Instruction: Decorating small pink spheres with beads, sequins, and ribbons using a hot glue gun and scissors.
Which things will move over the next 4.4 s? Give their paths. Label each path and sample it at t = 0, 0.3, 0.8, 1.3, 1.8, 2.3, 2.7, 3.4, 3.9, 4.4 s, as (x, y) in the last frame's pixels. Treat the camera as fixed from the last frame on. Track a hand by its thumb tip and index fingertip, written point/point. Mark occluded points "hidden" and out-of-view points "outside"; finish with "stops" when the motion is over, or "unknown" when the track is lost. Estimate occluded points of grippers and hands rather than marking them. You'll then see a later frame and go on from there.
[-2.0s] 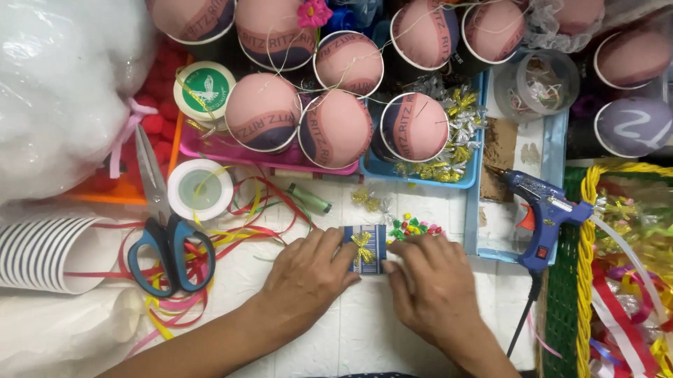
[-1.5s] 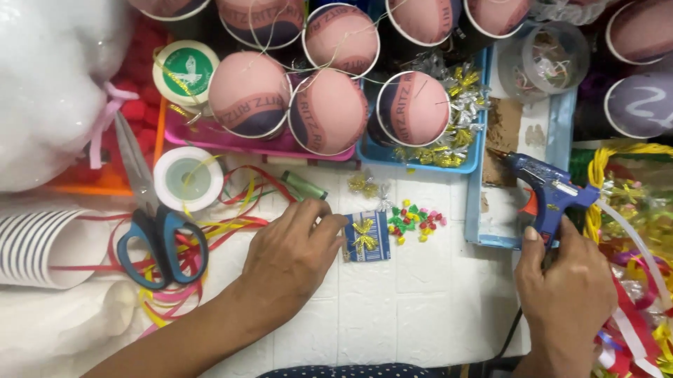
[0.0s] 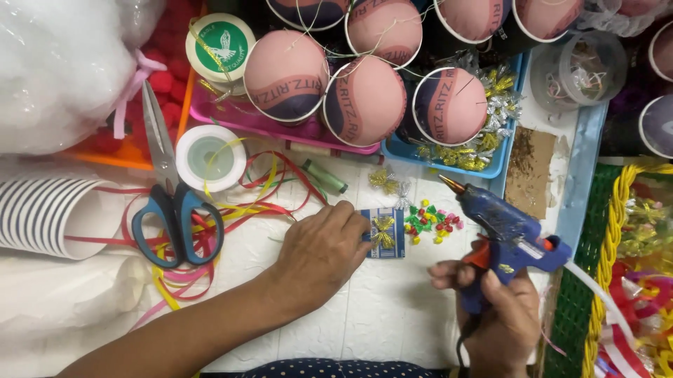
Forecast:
blue hot glue gun: (505, 231) (440, 208) (435, 210) (436, 210) (470, 220) outside outside outside outside (665, 244)
left hand: (368, 245)/(362, 228) (363, 239)/(353, 236) (316, 229)/(304, 227) (355, 248)/(341, 240) (315, 227)/(319, 200) (425, 186)/(407, 175) (417, 174)/(410, 157) (410, 193)/(383, 161) (412, 195)/(385, 157) (411, 155)/(396, 158)
right hand: (489, 278)/(474, 250) (427, 247)/(426, 225) (419, 245)/(417, 230) (416, 245)/(413, 231) (444, 254)/(439, 232) (628, 291)/(608, 258) (620, 289)/(596, 259) (618, 292)/(605, 249) (600, 283)/(593, 245) (597, 275)/(596, 237)

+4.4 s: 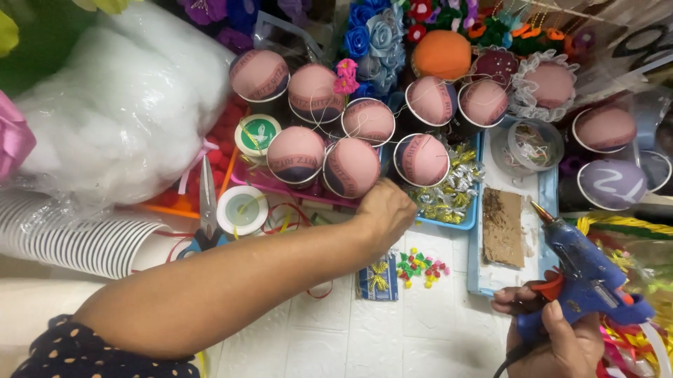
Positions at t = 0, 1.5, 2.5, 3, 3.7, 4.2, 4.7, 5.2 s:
blue hot glue gun: (584, 271) (589, 281) (588, 278) (593, 282) (588, 284) (577, 284) (485, 324) (470, 319)
thin wooden stick: hidden (363, 190) (352, 217) stops
pointed wooden stick: hidden hidden hidden hidden hidden (379, 231) (349, 268) (351, 272)
left hand: (400, 215)/(389, 218) (318, 222)/(332, 207) (406, 250)/(387, 209) (421, 209)/(393, 194) (384, 192)/(396, 195) (376, 267)/(395, 256) (355, 273)/(365, 263) (357, 272)/(370, 263)
right hand: (550, 305)/(551, 276) (559, 313)/(542, 291) (558, 309)/(550, 284) (563, 314)/(553, 288) (556, 318)/(548, 288) (547, 317)/(545, 291) (474, 344)/(474, 336) (461, 343)/(462, 335)

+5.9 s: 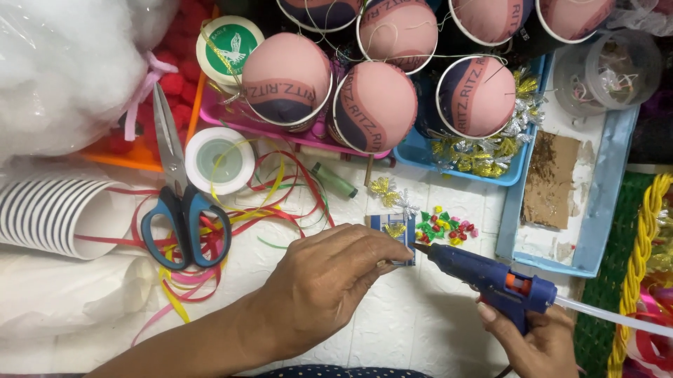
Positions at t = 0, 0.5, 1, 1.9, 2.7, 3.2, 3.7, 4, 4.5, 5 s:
blue hot glue gun: (500, 283) (497, 277) (523, 281) (471, 263) (492, 270) (489, 268) (475, 267) (474, 267) (477, 266) (482, 276)
small gold ribbon bow: (395, 231) (395, 231) (395, 231) (395, 231) (395, 231) (395, 231) (390, 239) (390, 240) (395, 242) (399, 245)
pointed wooden stick: (383, 262) (348, 279) (278, 247) (273, 251) (306, 247) (345, 242) (377, 210) (377, 206) (381, 212) (370, 233)
left hand: (388, 263)/(406, 255) (359, 275)/(388, 265) (370, 263)/(363, 243) (364, 271)/(357, 269) (110, 373)/(160, 325) (345, 245)/(365, 256) (385, 214)/(391, 220) (387, 213)/(392, 218) (393, 221)/(395, 221) (381, 242)/(390, 236)
right hand: (483, 307)/(483, 296) (483, 304)/(483, 296) (501, 305)/(497, 302) (463, 292)/(462, 297) (481, 299)/(477, 292) (478, 297)/(474, 288) (466, 297)/(464, 304) (464, 297)/(463, 303) (467, 294)/(465, 295) (474, 305)/(474, 305)

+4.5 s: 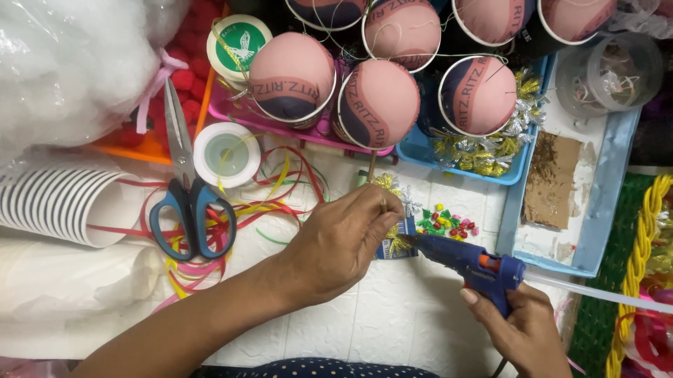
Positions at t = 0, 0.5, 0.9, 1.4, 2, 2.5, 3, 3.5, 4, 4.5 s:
blue hot glue gun: (477, 266) (482, 275) (474, 272) (501, 278) (507, 233) outside (625, 276) (661, 257) (666, 228) (644, 250)
small gold ribbon bow: (396, 240) (399, 243) (397, 244) (396, 242) (394, 242) (394, 239) (395, 244) (404, 246) (412, 251) hidden
pointed wooden stick: (383, 208) (372, 228) (378, 213) (376, 220) (372, 228) (371, 222) (370, 223) (385, 240) hidden hidden
left hand: (394, 216)/(397, 217) (382, 236)/(391, 231) (388, 222)/(395, 221) (387, 227)/(393, 223) (381, 235)/(388, 232) (382, 231)/(387, 225) (379, 230)/(383, 230) (394, 244)/(404, 237) (412, 256)/(421, 248) (448, 268)/(453, 263)
right hand: (467, 293)/(465, 294) (473, 304)/(473, 304) (466, 300)/(463, 299) (486, 305)/(488, 294) (494, 262)/(500, 258) outside/(663, 327) (604, 312)/(593, 290) (628, 289)/(616, 269) (648, 254)/(609, 236) (631, 281)/(573, 246)

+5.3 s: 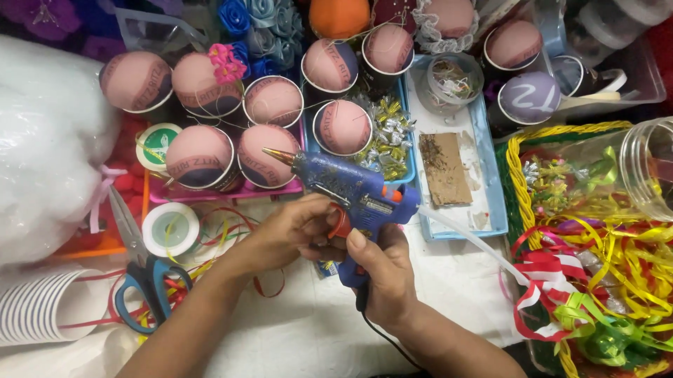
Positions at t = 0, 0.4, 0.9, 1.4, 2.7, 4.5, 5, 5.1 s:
blue hot glue gun: (357, 197) (372, 201) (380, 201) (389, 195) (415, 179) (408, 166) stops
left hand: (321, 231)/(335, 220) (363, 198)/(346, 221) (363, 222)/(353, 232) (303, 232)/(341, 201) (280, 207)/(298, 173) outside unknown
right hand: (347, 235)/(322, 217) (365, 243)/(337, 225) (370, 243)/(342, 228) (378, 239)/(353, 222) (405, 214)/(379, 201) (393, 193)/(375, 183) stops

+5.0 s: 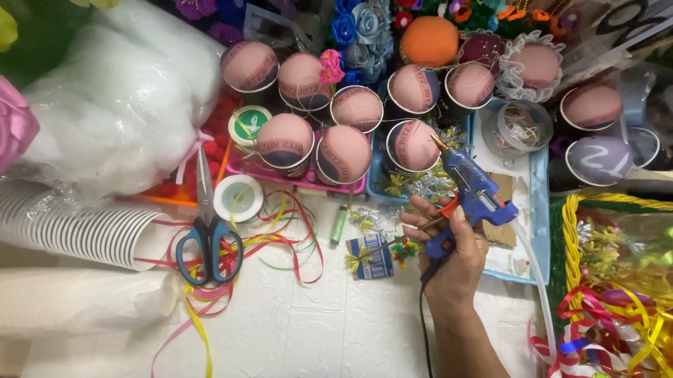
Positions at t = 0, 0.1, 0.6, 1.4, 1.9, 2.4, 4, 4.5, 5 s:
blue hot glue gun: (473, 191) (473, 191) (473, 196) (461, 209) (474, 244) (430, 241) hidden hidden hidden
small gold ribbon bow: (355, 261) (355, 261) (355, 261) (355, 261) (355, 261) (355, 261) (367, 245) stops
pointed wooden stick: (415, 229) (415, 229) (414, 232) (400, 240) (379, 238) (368, 234) (335, 238) stops
right hand: (456, 212)/(441, 202) (456, 211)/(442, 201) (449, 216)/(434, 205) (435, 238)/(418, 217) (456, 269)/(443, 251) (415, 262)/(405, 246) unknown

